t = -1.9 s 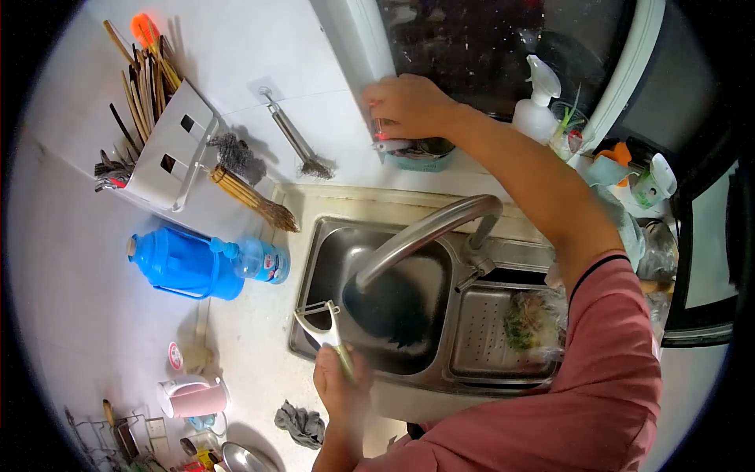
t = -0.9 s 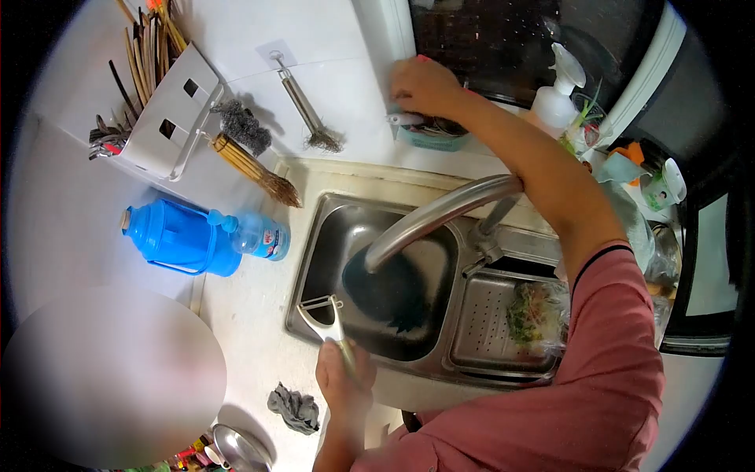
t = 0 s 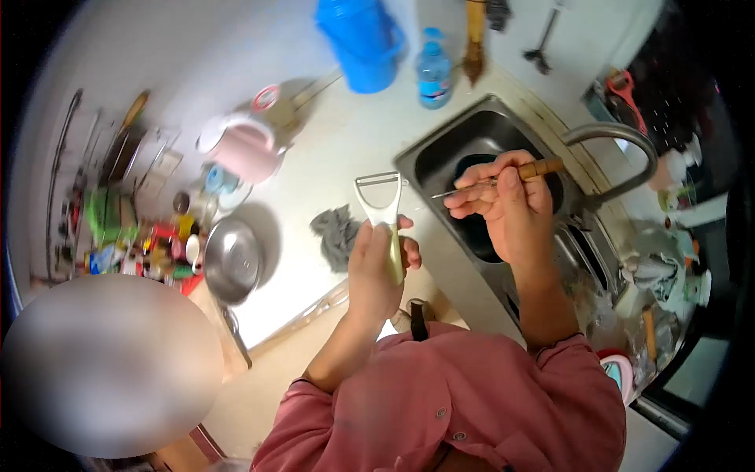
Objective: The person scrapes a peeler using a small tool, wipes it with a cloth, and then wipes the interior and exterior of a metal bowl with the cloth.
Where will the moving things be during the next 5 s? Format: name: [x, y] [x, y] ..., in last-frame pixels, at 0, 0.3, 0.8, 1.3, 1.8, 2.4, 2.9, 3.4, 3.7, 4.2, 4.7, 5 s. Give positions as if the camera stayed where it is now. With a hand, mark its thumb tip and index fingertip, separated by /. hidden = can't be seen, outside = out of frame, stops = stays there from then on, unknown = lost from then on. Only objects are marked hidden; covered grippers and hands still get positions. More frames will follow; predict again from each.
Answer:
white peeler with green handle: [385, 221] [290, 296] [271, 342] [270, 344] [285, 350] [297, 352] stops
wooden-handled metal awl: [507, 178] [345, 246] [275, 310] [286, 330] [291, 332] [293, 333] [296, 330] [296, 327] [295, 326] [293, 332] [295, 325] [294, 331]
left hand: [382, 227]/[397, 220] [282, 304]/[283, 275] [270, 349]/[267, 328] [271, 351]/[270, 333] [276, 352]/[278, 333] [281, 349]/[286, 331] [282, 347]/[290, 332] stops
right hand: [508, 168]/[491, 164] [321, 253]/[319, 238] [266, 317]/[261, 314] [269, 339]/[265, 333] [271, 341]/[266, 336] [281, 337]/[269, 335] stops

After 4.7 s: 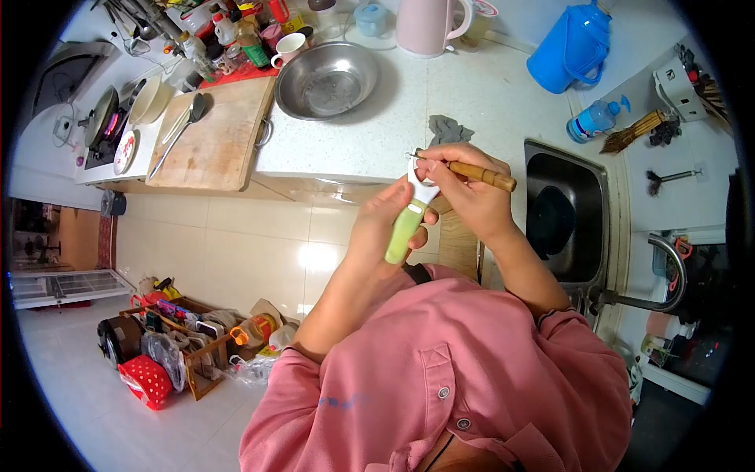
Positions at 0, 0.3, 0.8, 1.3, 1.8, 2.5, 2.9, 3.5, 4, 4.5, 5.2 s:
white peeler with green handle: [420, 199] [420, 201] [417, 192] [412, 181] [415, 193] [415, 169] [423, 190] [420, 182] [425, 196] stops
wooden-handled metal awl: [466, 170] [458, 174] [473, 175] [481, 169] [474, 178] [452, 214] [471, 186] [469, 183] [461, 193] [458, 188] [460, 179]
left hand: [405, 181]/[427, 175] [406, 184]/[426, 178] [410, 186]/[423, 169] [411, 191]/[420, 169] [407, 185]/[405, 156] [416, 189]/[406, 152] [418, 189]/[409, 153] [420, 189]/[413, 155] [418, 187]/[413, 160] [413, 188]/[413, 164] [411, 186]/[413, 160]
right hand: [433, 166]/[428, 157] [430, 165]/[426, 156] [439, 165]/[435, 158] [442, 169]/[440, 167] [443, 177]/[436, 163] [423, 198]/[420, 187] [438, 180]/[440, 167] [437, 176]/[440, 167] [433, 183]/[434, 171] [430, 180]/[432, 167] [428, 177]/[432, 166]

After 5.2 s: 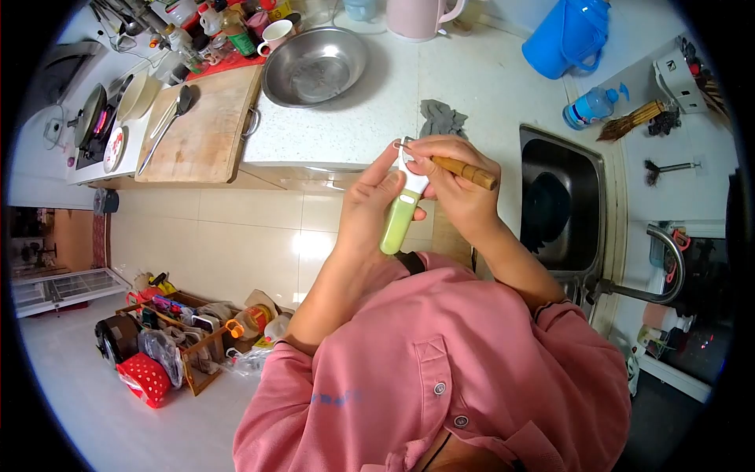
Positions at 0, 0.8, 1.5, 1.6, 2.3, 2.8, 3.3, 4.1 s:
white peeler with green handle: [413, 189] [413, 190] [414, 190] [414, 189] [400, 175] stops
wooden-handled metal awl: [452, 165] [452, 165] [458, 167] [461, 167] [464, 172] [464, 174] [461, 174] [464, 164]

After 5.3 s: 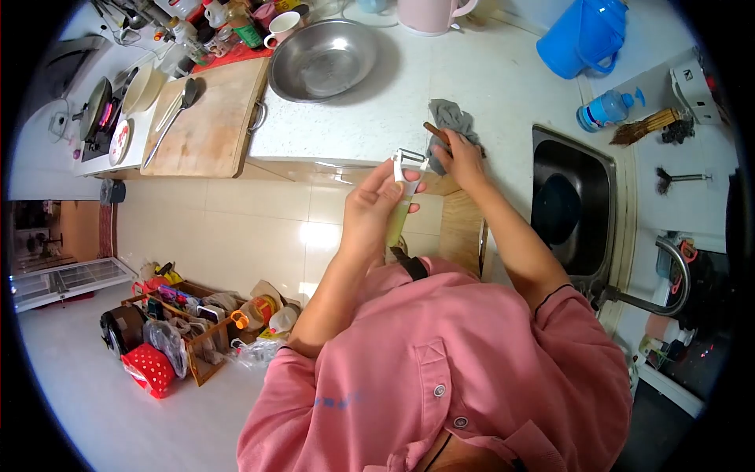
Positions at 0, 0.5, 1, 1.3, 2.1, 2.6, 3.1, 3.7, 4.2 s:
white peeler with green handle: [406, 191] [406, 188] [402, 174] [397, 180] [407, 187] [373, 206] [375, 204] [382, 208] [383, 205]
wooden-handled metal awl: [444, 137] [468, 122] [460, 154] [502, 152] [448, 155] [499, 163] [509, 205] [493, 207] [480, 210]
gray cloth: [451, 127] [444, 139] [429, 180] [429, 186] [431, 208] [404, 198] [409, 199] [418, 210] [411, 216]
left hand: [399, 183]/[399, 159] [397, 180]/[402, 158] [415, 178]/[415, 163] [409, 181]/[416, 171] [420, 194]/[421, 166] [382, 182]/[392, 168] [380, 189]/[386, 188] [399, 216]/[392, 208] [394, 195]/[399, 190]
right hand: [441, 143]/[445, 135] [452, 134]/[451, 124] [433, 168]/[418, 159] [480, 148]/[445, 153] [434, 167]/[421, 178] [467, 166]/[451, 169] [500, 180]/[462, 185] [459, 191]/[448, 189] [446, 198]/[435, 190]

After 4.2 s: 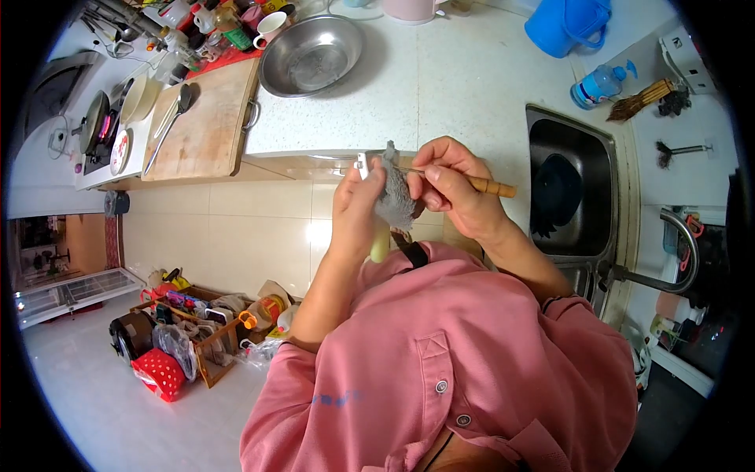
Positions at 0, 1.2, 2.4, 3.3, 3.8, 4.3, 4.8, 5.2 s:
white peeler with green handle: [368, 184] [379, 176] [393, 174] [392, 174] [389, 172] [390, 172] [397, 171] [390, 170]
wooden-handled metal awl: [465, 181] [455, 194] [451, 181] [458, 188] [464, 187] [456, 180] [464, 163] [468, 179]
gray cloth: [395, 191] [401, 172] [396, 168] [406, 193] [406, 193] [404, 192] [413, 198] [405, 193]
left hand: [378, 173]/[384, 168] [395, 169]/[402, 175] [399, 181]/[411, 188] [390, 175]/[408, 190] [387, 171]/[411, 184] [389, 173]/[412, 187] [394, 174]/[413, 189] [389, 175]/[408, 186]
right hand: [429, 170]/[418, 163] [416, 180]/[408, 161] [412, 171]/[403, 169] [415, 181]/[403, 160] [423, 179]/[410, 170] [417, 175]/[404, 169] [427, 150]/[409, 150] [432, 170]/[413, 169]

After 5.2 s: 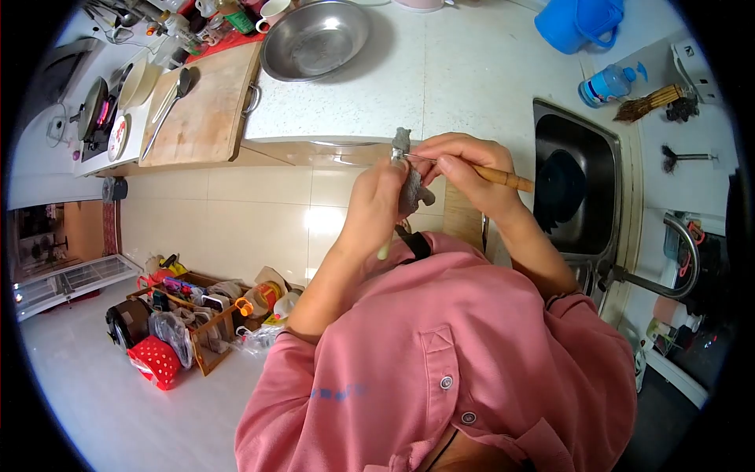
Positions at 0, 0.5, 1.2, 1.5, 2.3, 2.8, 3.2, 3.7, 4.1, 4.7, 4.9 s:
wooden-handled metal awl: [478, 171] [477, 177] [475, 171] [473, 177] [469, 165] [471, 180] [474, 184] [478, 174] [477, 168] [489, 165] [495, 164]
gray cloth: [412, 183] [413, 193] [417, 195] [419, 195] [418, 197] [427, 196] [419, 187] [424, 190] [415, 165] [429, 195] [428, 190]
left hand: [395, 163]/[414, 176] [396, 163]/[417, 176] [399, 165]/[422, 174] [402, 168]/[421, 174] [406, 164]/[423, 178] [405, 164]/[424, 172] [403, 162]/[420, 177] [394, 158]/[417, 164] [410, 169]/[420, 173] [403, 171]/[426, 163] [404, 169]/[422, 163]
right hand: [440, 160]/[420, 158] [435, 168]/[421, 160] [438, 164]/[421, 161] [430, 165]/[418, 157] [426, 160]/[415, 161] [425, 162]/[420, 157] [432, 165]/[425, 157] [432, 164]/[424, 159] [432, 161]/[422, 160] [455, 158]/[437, 157] [462, 154]/[443, 155]

